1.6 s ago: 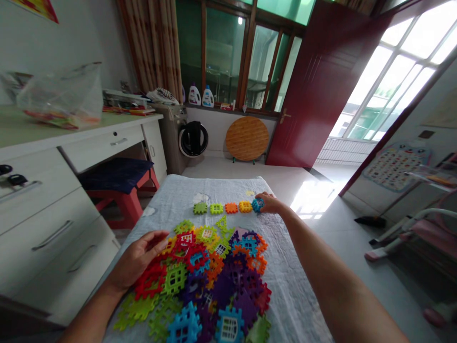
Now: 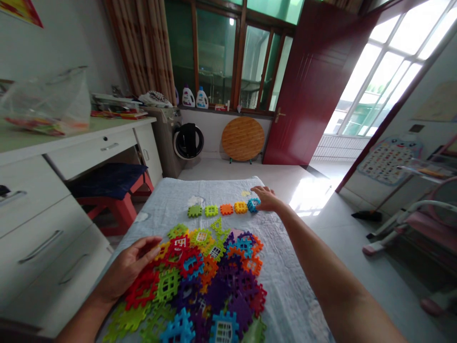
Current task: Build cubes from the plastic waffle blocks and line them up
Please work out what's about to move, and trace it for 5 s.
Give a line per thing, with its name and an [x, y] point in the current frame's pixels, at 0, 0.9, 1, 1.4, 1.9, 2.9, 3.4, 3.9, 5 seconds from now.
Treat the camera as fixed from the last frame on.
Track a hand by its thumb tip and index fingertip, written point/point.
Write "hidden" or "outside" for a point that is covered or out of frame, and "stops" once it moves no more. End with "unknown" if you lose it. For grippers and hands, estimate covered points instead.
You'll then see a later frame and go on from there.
green waffle block: [179, 231] [179, 231] [179, 231] [179, 231] [179, 231] [179, 231] [179, 231] [181, 231] [195, 211]
left hand: [159, 249]/[162, 241] [159, 250]/[163, 240] [159, 250]/[163, 241] [160, 250]/[163, 240] [160, 250]/[162, 240] [162, 253]/[164, 244] [164, 241]/[169, 236] [179, 237]/[180, 230] [195, 207]/[196, 203]
right hand: [257, 209]/[249, 192] [240, 215]/[232, 201] [235, 216]/[228, 200] [228, 218]/[220, 203] [215, 217]/[210, 202] [206, 217]/[202, 201] [244, 227]/[240, 223] [248, 228]/[244, 226] [249, 228]/[245, 226]

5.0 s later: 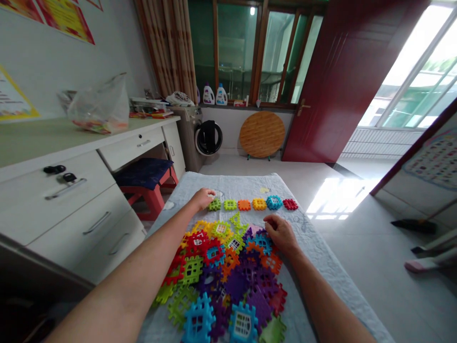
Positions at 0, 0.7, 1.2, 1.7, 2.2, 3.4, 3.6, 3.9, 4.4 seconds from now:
lime waffle block with white window: [221, 229] [221, 229] [221, 229] [223, 223] [222, 226] [232, 203] stops
left hand: [215, 200]/[215, 197] [212, 212]/[218, 200] [216, 231]/[223, 217] [223, 222]/[223, 226] [224, 221]/[226, 219] [231, 210]/[231, 202] [231, 211]/[233, 200] [232, 217]/[235, 209] [235, 245]/[238, 237]

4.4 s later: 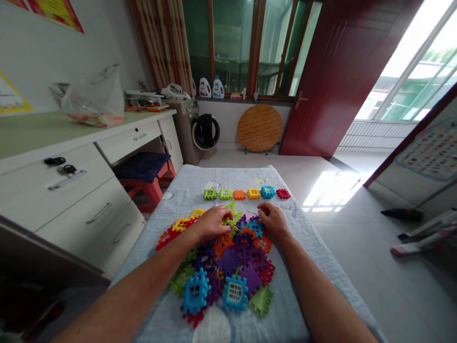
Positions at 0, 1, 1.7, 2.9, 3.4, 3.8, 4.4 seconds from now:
lime waffle block with white arched window: [228, 231] [226, 237] [227, 238] [227, 191] stops
left hand: [229, 229]/[232, 222] [221, 241]/[234, 228] [219, 248]/[230, 233] [225, 202]/[227, 187] [227, 221]/[229, 217] [210, 221]/[213, 214] [194, 218]/[195, 215]
right hand: [261, 212]/[257, 210] [262, 211]/[258, 209] [262, 212]/[258, 209] [264, 211]/[260, 208] [263, 215]/[259, 213] [264, 221]/[259, 218] [259, 230]/[255, 220]

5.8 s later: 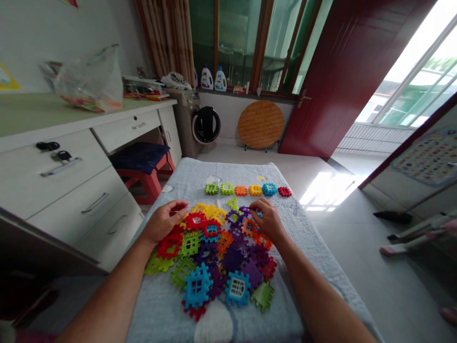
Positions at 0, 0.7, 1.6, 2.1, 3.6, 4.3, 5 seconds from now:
purple lattice waffle block: [243, 213] [237, 214] [230, 217] [227, 212] [198, 189] stops
left hand: [189, 210]/[188, 206] [189, 210]/[189, 206] [224, 232]/[228, 208] [221, 221]/[227, 207] [194, 195]/[200, 190] [192, 193]/[199, 184] [192, 220]/[197, 208]
right hand: [251, 211]/[250, 212] [231, 222]/[238, 207] [230, 228]/[230, 205] [236, 224]/[239, 200] [264, 204]/[264, 191] [265, 212]/[263, 210] [255, 207]/[257, 207]

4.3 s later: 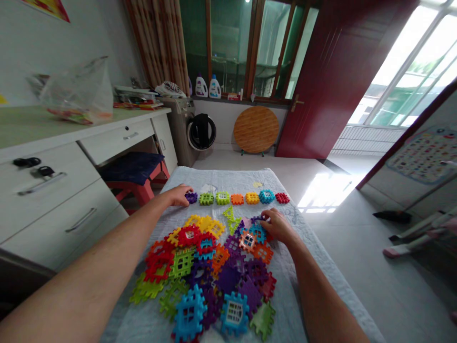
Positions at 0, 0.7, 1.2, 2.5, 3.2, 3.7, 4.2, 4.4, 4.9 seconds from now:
solid purple waffle block: [228, 278] [228, 278] [230, 265] [231, 230] [230, 229] [227, 228] [230, 228] [230, 228] [188, 193]
left hand: [186, 204]/[193, 194] [184, 237]/[189, 223] [172, 234]/[177, 227] [171, 236]/[176, 229] [207, 245]/[210, 225] [222, 238]/[230, 219] [227, 237]/[232, 220] [223, 237]/[228, 223] [185, 199]/[188, 188]
right hand: [262, 222]/[261, 219] [252, 218]/[253, 217] [226, 274]/[220, 264] [231, 239]/[233, 227] [234, 238]/[230, 214] [232, 240]/[230, 215] [233, 239]/[228, 216] [232, 241]/[230, 214] [246, 225]/[245, 205]

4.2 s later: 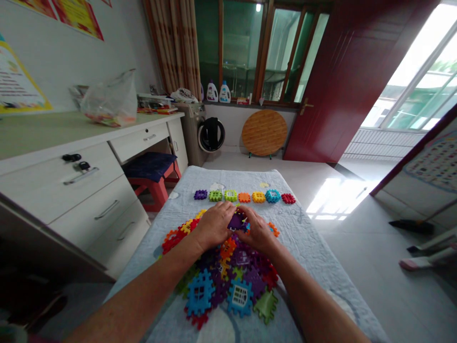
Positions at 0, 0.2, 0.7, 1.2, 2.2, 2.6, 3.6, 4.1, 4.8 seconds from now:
solid purple waffle block: [238, 221] [237, 221] [200, 189] [201, 193] [203, 191] [202, 192] stops
left hand: [235, 229]/[239, 214] [231, 229]/[236, 217] [197, 194]/[200, 185] [196, 200]/[201, 191] [201, 200]/[205, 192] [198, 201]/[203, 192] [198, 202]/[205, 191] [195, 219]/[202, 212] [198, 231]/[202, 217]
right hand: [240, 231]/[236, 209] [239, 233]/[238, 208] [252, 220]/[252, 200] [253, 219]/[253, 201] [254, 219]/[253, 200] [254, 219]/[253, 200] [254, 219]/[253, 201] [250, 222]/[245, 216] [226, 240]/[220, 226]

